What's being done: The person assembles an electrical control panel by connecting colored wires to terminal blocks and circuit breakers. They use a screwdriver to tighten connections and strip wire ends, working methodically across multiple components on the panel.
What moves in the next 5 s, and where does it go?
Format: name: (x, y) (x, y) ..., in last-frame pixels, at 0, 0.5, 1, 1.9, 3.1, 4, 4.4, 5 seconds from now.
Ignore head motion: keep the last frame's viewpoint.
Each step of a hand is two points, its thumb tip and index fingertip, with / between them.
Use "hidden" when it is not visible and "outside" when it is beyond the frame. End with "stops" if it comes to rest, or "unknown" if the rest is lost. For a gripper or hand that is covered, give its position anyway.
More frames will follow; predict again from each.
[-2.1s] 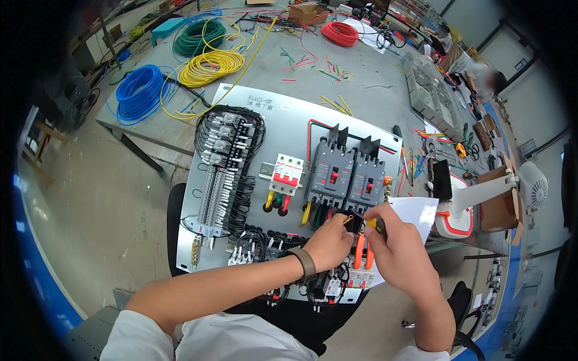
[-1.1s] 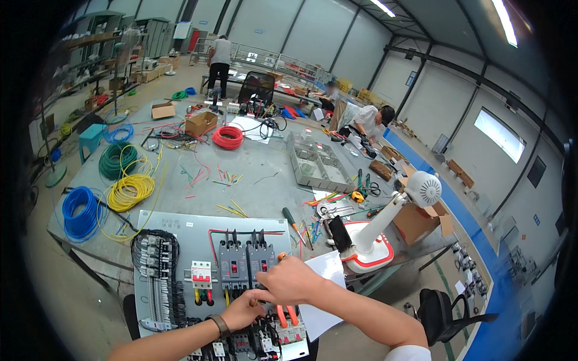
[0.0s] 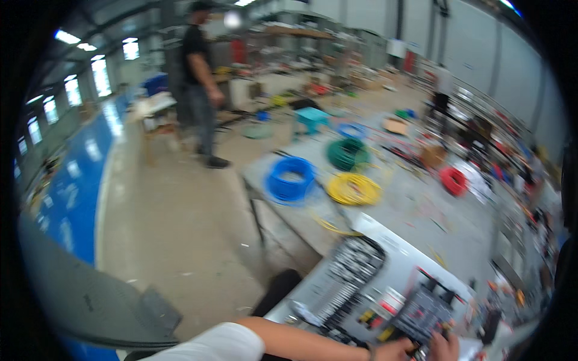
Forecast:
yellow and black T-handle hex key: (365, 317) (439, 345) (425, 354) (433, 359) (425, 350) (423, 354) (430, 351) (431, 353)
right hand: (435, 347)/(436, 334) (444, 350)/(441, 345) (432, 350)/(455, 331) outside/(433, 350) (423, 345)/(429, 340) (418, 344)/(423, 339) (421, 343)/(430, 337) (424, 342)/(429, 338)

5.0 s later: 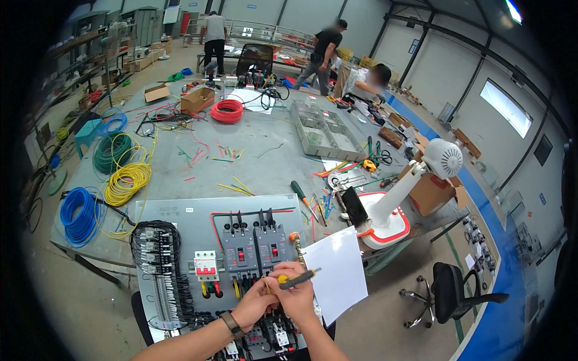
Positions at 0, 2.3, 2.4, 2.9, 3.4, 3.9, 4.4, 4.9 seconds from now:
yellow and black T-handle hex key: (290, 281) (290, 282) (295, 277) (290, 279) (303, 276) (307, 271) (300, 268) (303, 271)
right hand: (270, 278)/(273, 270) (275, 280)/(275, 270) (274, 278)/(272, 269) (276, 279)/(276, 272) (280, 274)/(282, 269) stops

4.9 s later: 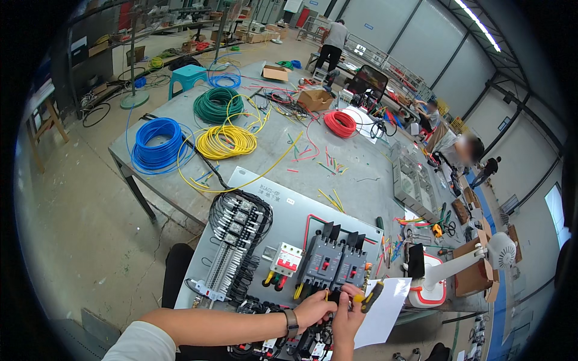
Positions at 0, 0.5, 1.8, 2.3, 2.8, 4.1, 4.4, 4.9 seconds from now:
yellow and black T-handle hex key: (364, 299) (357, 296) (375, 309) (388, 311) (391, 317) (378, 307) (366, 307) (360, 295)
right hand: (346, 294)/(344, 289) (345, 296)/(342, 291) (353, 303)/(346, 299) (359, 303)/(358, 299) (359, 305)/(360, 300) (350, 300)/(349, 295) (344, 300)/(345, 294) (341, 291)/(343, 290)

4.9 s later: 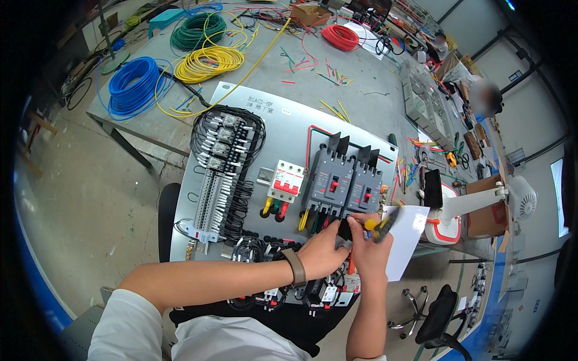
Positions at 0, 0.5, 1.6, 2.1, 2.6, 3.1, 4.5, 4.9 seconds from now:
yellow and black T-handle hex key: (376, 226) (373, 236) (382, 234) (382, 233) (376, 230) (380, 230) (375, 230) (375, 240)
right hand: (353, 220)/(356, 219) (352, 226)/(354, 220) (353, 223)/(359, 211) (351, 220)/(360, 215) (353, 219)/(361, 214) (355, 220)/(362, 215) (397, 239)/(392, 215) (380, 253)/(378, 226)

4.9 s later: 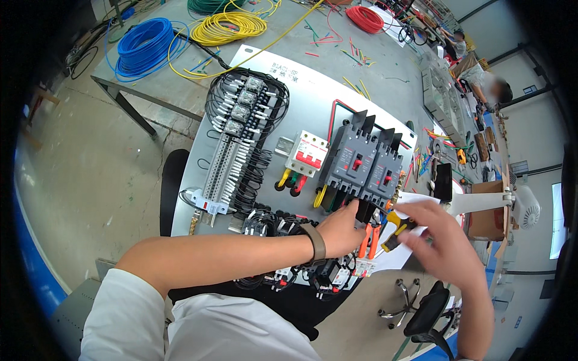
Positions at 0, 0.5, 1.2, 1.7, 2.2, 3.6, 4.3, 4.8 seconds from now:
yellow and black T-handle hex key: (397, 225) (404, 215) (399, 221) (376, 218) (355, 218) (409, 202) hidden hidden
left hand: (362, 229)/(361, 212) (362, 229)/(362, 211) (361, 228)/(362, 210) (364, 227)/(355, 212) (338, 232)/(345, 224) (355, 230)/(356, 214) (346, 238)/(347, 218) (334, 258)/(336, 244)
right hand: (401, 238)/(401, 211) (408, 217)/(416, 180) (406, 246)/(402, 220) (375, 229)/(396, 219) (352, 242)/(345, 238) (390, 197)/(401, 198) (415, 192)/(394, 193) (449, 209)/(431, 204)

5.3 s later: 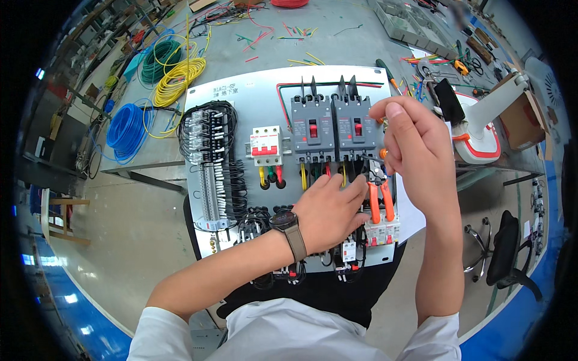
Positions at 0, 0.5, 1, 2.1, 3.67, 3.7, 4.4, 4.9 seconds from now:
yellow and black T-handle hex key: hidden hidden (360, 117) (386, 148) (392, 163) (392, 162) (381, 165) (380, 161)
left hand: (362, 218)/(364, 189) (355, 209)/(352, 188) (353, 201)/(344, 182) (361, 161)/(361, 156) (367, 164)/(366, 158) (367, 163)/(366, 159) (361, 167)/(359, 162) (357, 171)/(349, 166)
right hand: (393, 107)/(374, 122) (372, 113)/(359, 124) (342, 120)/(342, 123) (394, 170)/(367, 145) (374, 163)/(376, 155) (373, 163)/(375, 155) (367, 160)/(368, 153) (363, 168)/(362, 157)

